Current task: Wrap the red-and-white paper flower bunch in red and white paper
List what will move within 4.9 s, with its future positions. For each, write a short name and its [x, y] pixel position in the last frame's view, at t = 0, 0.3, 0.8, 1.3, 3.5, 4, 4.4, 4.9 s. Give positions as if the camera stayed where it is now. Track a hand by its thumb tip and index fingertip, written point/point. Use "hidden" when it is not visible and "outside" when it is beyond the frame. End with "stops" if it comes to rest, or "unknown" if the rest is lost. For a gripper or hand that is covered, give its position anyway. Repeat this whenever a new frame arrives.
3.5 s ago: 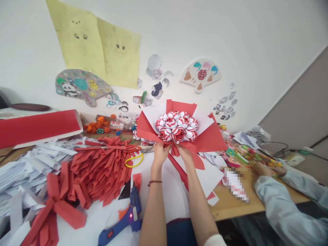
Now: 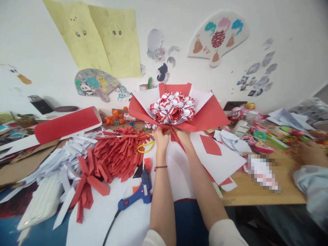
red-and-white paper flower bouquet with wrapping: [173, 111] [174, 112] [176, 111] [170, 108] [187, 113] [187, 112] [179, 109] [179, 111]
left hand: [168, 130]/[168, 128] [169, 131]/[169, 129] [171, 131]/[171, 126] [171, 130]/[171, 126] [186, 137]/[183, 140] [187, 137]/[186, 136] [182, 129]/[181, 129] [181, 130]/[179, 128]
right hand: [173, 125]/[172, 124] [173, 125]/[174, 122] [174, 125]/[176, 122] [179, 122]/[180, 119] unknown

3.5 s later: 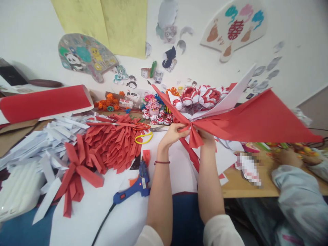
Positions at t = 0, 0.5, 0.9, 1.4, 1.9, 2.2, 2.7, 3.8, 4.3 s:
red-and-white paper flower bouquet with wrapping: [197, 106] [198, 105] [188, 100] [187, 103] [185, 104] [183, 102] [189, 102] [195, 101] [192, 99]
left hand: [194, 132]/[188, 134] [194, 131]/[192, 131] [188, 123]/[185, 122] [186, 123]/[183, 122] [183, 124]/[181, 123] [185, 124]/[183, 123] [187, 125]/[186, 123] [204, 115]/[198, 105] [197, 105]/[195, 108]

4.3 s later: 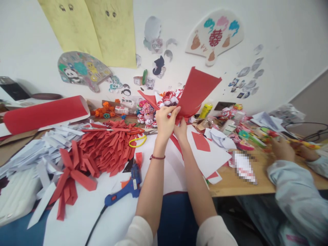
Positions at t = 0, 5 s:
red-and-white paper flower bouquet with wrapping: [177, 102] [170, 101]

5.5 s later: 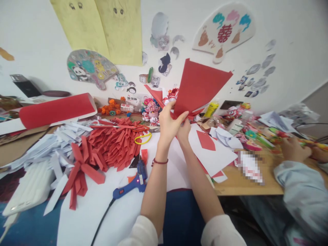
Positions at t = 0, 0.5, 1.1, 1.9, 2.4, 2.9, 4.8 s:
left hand: [188, 111]/[180, 103] [188, 107]/[185, 104] [174, 97]/[161, 102] [185, 94]/[180, 88] [170, 122]/[173, 115] [178, 122]/[172, 111] [188, 151]/[199, 159]

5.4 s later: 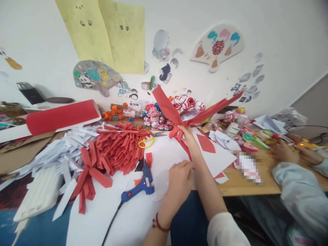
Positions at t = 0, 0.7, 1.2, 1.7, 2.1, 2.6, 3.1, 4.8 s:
red-and-white paper flower bouquet with wrapping: [184, 111] [180, 111] [179, 111] [178, 111] [176, 110] [170, 111] [172, 111] [184, 115]
left hand: [188, 171]/[197, 171] [179, 140]/[172, 132] [174, 140]/[173, 132] [173, 137]/[174, 135] [172, 138]/[174, 138] [172, 129]/[170, 128] [173, 128]/[174, 130] [183, 131]/[180, 131]
right hand: [178, 125]/[181, 125] [172, 128]/[174, 127] [181, 131]/[178, 129] [177, 128]/[176, 128] [174, 128]/[175, 127] [171, 126]/[172, 128] [174, 126]/[174, 126] unknown

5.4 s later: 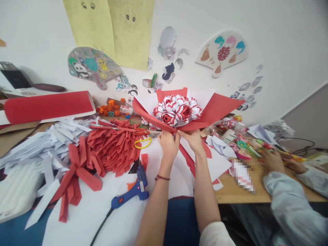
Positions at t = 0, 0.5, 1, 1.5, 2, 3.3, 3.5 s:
red-and-white paper flower bouquet with wrapping: [178, 114] [182, 114] [186, 114] [187, 115] [185, 115] [180, 113] [182, 114]
left hand: [177, 132]/[174, 130] [180, 133]/[177, 132] [185, 134]/[183, 136] [187, 136]/[185, 135] [186, 135]/[183, 137] [180, 131]/[177, 133] [182, 133]/[179, 134]
right hand: [179, 133]/[185, 127] [186, 130]/[189, 129] [189, 128]/[191, 127] [187, 132]/[190, 130] [185, 131]/[189, 128] stops

